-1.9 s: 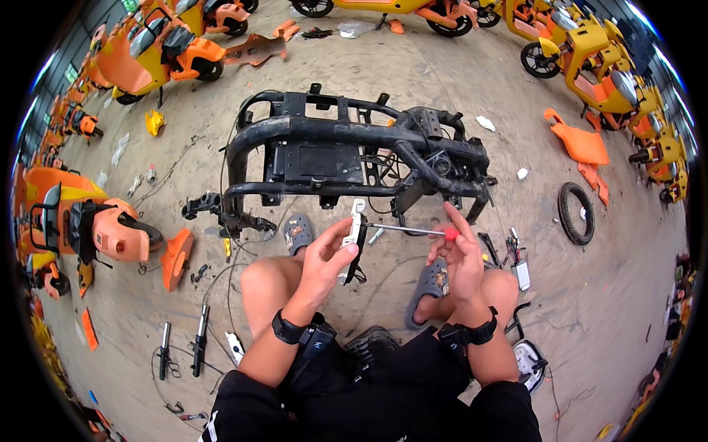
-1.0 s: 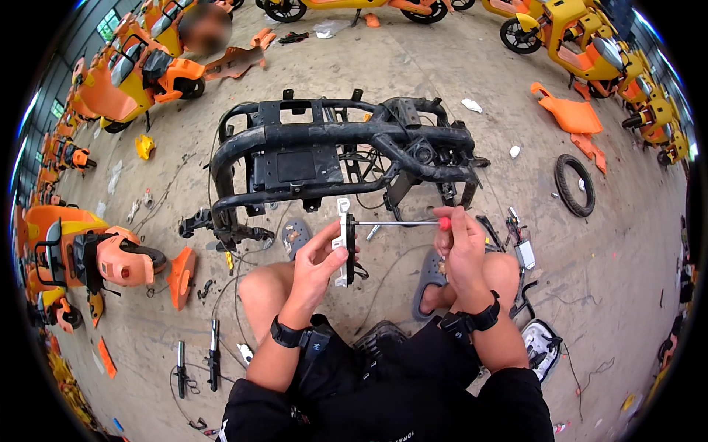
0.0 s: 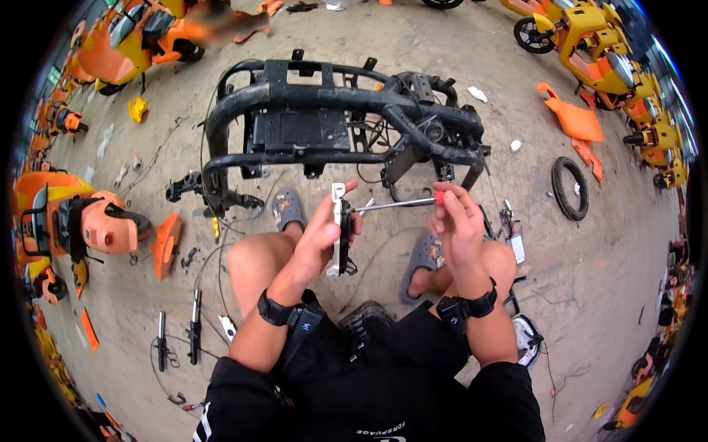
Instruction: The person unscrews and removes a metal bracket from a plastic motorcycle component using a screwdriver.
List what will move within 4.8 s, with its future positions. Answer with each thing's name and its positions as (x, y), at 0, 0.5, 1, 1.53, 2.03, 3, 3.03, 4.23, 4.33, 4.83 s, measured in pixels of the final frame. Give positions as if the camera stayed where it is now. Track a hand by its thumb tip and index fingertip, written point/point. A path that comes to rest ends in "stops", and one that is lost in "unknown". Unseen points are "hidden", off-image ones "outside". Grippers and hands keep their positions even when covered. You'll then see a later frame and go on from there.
left hand: (336, 218)/(352, 183) (321, 200)/(349, 202) (333, 206)/(352, 206) (330, 204)/(349, 202) stops
right hand: (450, 194)/(436, 182) (451, 201)/(435, 196) (457, 190)/(436, 175) (452, 195)/(433, 183) (450, 203)/(432, 184) (446, 196)/(427, 185) (444, 196)/(427, 186) (447, 193)/(425, 189) (447, 195)/(426, 189) (441, 196)/(417, 204)

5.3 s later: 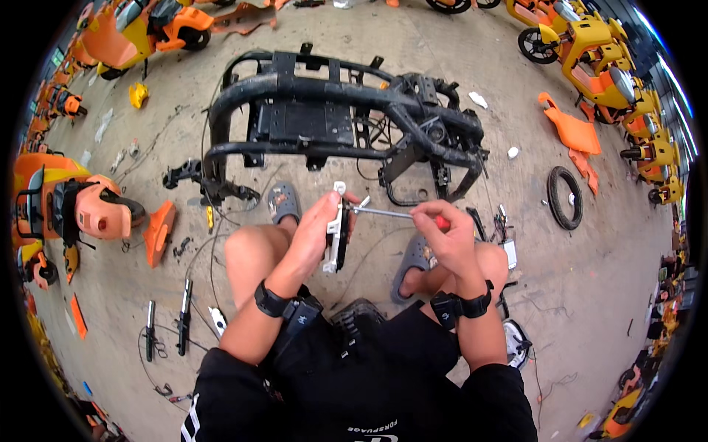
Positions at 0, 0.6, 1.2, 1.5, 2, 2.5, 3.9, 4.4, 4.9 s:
red-handled screwdriver: (406, 215) (397, 211) (404, 225) (423, 223) (397, 240) (431, 227) (413, 213) (410, 242) (437, 197)
black oval plastic component with white mounting tabs: (337, 229) (344, 230) (356, 238) (364, 231) (351, 223) (401, 204) (405, 193) (369, 212) (363, 243)
left hand: (331, 191)/(356, 201) (330, 188)/(361, 203) (342, 180)/(385, 207) (348, 169)/(390, 203) (323, 166)/(374, 181) (361, 210)/(383, 192) (364, 207)/(368, 209) (339, 215)/(341, 223) (353, 243)/(345, 244)
right hand: (416, 215)/(414, 213) (423, 204)/(411, 203) (412, 243)/(393, 206) (395, 236)/(402, 227) (370, 261)/(369, 236) (393, 246)/(381, 225) (395, 230)/(388, 220) (420, 228)/(399, 252) (457, 189)/(421, 225)

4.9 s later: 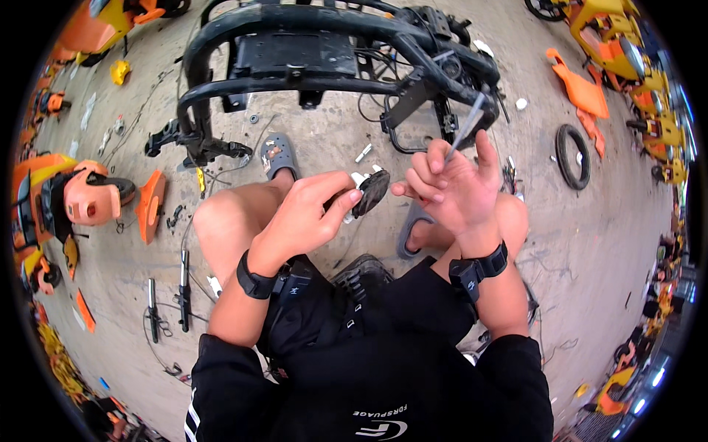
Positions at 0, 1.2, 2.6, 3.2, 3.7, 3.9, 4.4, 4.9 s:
red-handled screwdriver: (459, 138) (450, 153) (449, 147) stops
black oval plastic component with white mounting tabs: (370, 193) (389, 208) (388, 202) stops
left hand: (358, 194)/(349, 196) (378, 216)/(366, 218) (378, 205)/(368, 208) (376, 202)/(366, 205) stops
right hand: (481, 130)/(442, 170) (480, 136)/(444, 188) (469, 137)/(438, 183) (468, 138)/(438, 183) (464, 139)/(437, 184) stops

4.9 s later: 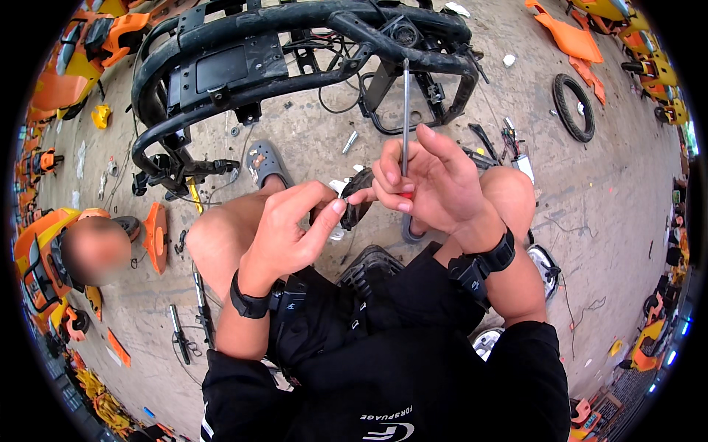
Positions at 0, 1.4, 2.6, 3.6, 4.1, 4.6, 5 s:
red-handled screwdriver: (405, 130) (406, 132) hidden hidden hidden (381, 187) (373, 185)
black oval plastic component with white mounting tabs: (355, 199) (357, 197) (261, 172) (260, 175) (265, 170) (279, 151) (308, 136)
left hand: (340, 204)/(332, 209) (342, 208)/(336, 210) (242, 175)/(245, 186) (247, 179)/(248, 192) (251, 172)/(252, 183) (260, 162)/(264, 166) (274, 154)/(288, 161)
right hand: (425, 120)/(401, 182) (423, 115)/(400, 168) (364, 218)/(368, 221) (358, 221)/(362, 219) (355, 209)/(356, 214) (401, 200)/(383, 205) (393, 198)/(370, 202)

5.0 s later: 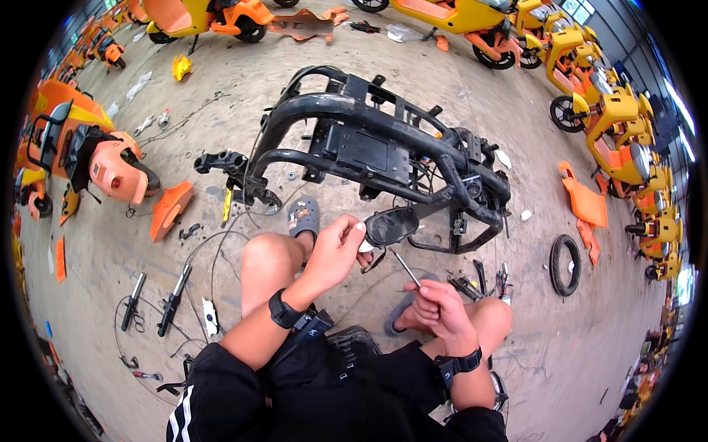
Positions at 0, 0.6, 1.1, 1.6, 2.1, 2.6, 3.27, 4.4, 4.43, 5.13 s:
red-handled screwdriver: (414, 277) (410, 276) (409, 276) (412, 276) (417, 279) (459, 264) (464, 270) (442, 263) (440, 264) (447, 263)
black oval plastic component with white mounting tabs: (391, 227) (399, 228) (399, 229) (399, 228) (397, 228) (415, 253) (422, 266) (396, 243) stops
left hand: (363, 225)/(366, 235) (363, 225)/(369, 236) (363, 225)/(369, 237) (363, 225)/(369, 236) (361, 225)/(366, 237) (376, 251)/(378, 259) (392, 293)/(396, 289) (382, 255)/(380, 264) stops
right hand: (424, 290)/(406, 288) (420, 291)/(403, 287) (420, 290)/(403, 286) (419, 291)/(407, 282) (426, 289)/(415, 281) (441, 267)/(428, 267) (450, 270)/(441, 273) (446, 282)/(447, 263) (445, 282)/(447, 262) (455, 292)/(457, 280)

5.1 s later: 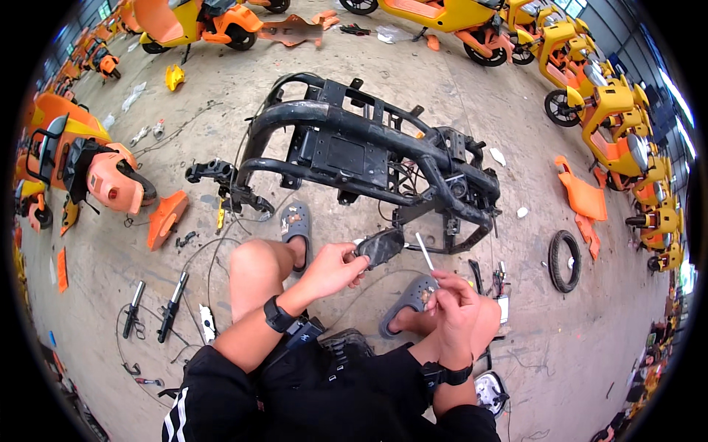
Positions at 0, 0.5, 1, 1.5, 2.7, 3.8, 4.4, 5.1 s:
red-handled screwdriver: (429, 263) (446, 287) (429, 284) (423, 279) (420, 275) (431, 276) (422, 263) (409, 264)
black oval plastic component with white mounting tabs: (379, 248) (389, 252) (393, 258) (386, 256) (384, 254) (391, 260) (373, 252) (359, 256)
left hand: (366, 258)/(362, 267) (376, 261)/(369, 271) (379, 266)/(373, 277) (373, 266)/(368, 274) (372, 261)/(366, 272) (386, 267)/(379, 276) (356, 257)/(352, 266) (346, 254)/(343, 265)
right hand: (439, 292)/(440, 280) (476, 293)/(480, 276) (460, 290)/(464, 276) (448, 281)/(459, 269) (445, 286)/(453, 267) (461, 276)/(460, 262) (428, 272)/(432, 257) (411, 273)/(417, 256)

